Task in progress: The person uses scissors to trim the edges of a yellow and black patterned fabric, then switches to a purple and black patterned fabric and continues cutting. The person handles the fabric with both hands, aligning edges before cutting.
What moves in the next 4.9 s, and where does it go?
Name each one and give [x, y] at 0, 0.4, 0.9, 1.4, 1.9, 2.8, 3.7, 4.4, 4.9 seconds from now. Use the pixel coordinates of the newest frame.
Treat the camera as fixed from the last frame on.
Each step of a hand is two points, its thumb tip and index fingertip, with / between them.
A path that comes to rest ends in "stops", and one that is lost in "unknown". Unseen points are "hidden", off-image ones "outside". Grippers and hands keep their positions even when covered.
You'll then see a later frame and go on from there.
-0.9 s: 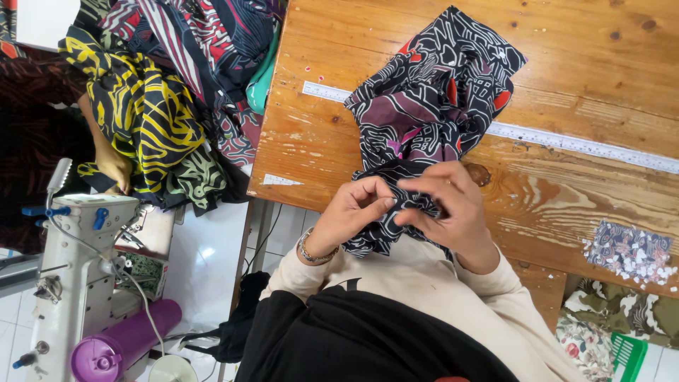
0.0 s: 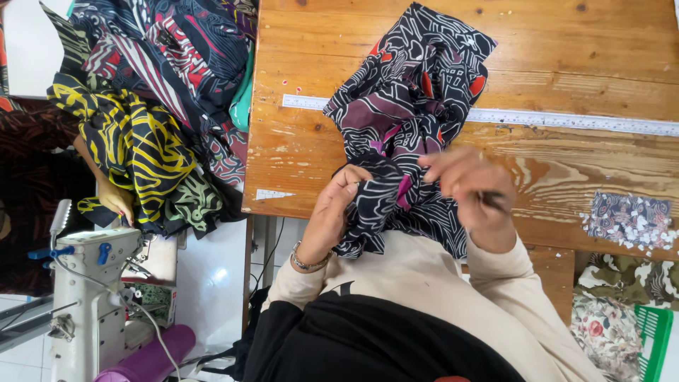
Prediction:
small black thread scissors: [491, 198] [471, 140] [448, 165] [461, 178] [458, 178] [443, 211] [419, 203] [416, 209] [470, 157]
left hand: [357, 188]/[358, 196] [351, 192]/[349, 198] [344, 188]/[330, 199] [356, 187]/[340, 198] [356, 181]/[340, 194] [370, 212]/[364, 215] [374, 199]/[380, 195] [356, 195]/[354, 224] [348, 197]/[344, 228]
right hand: [454, 196]/[455, 199] [443, 151]/[437, 137] [429, 175]/[432, 181] [435, 177]/[429, 176] [436, 178]/[427, 178] [405, 197]/[408, 191] [383, 195]/[390, 185] [391, 220]/[402, 194] [444, 141]/[436, 147]

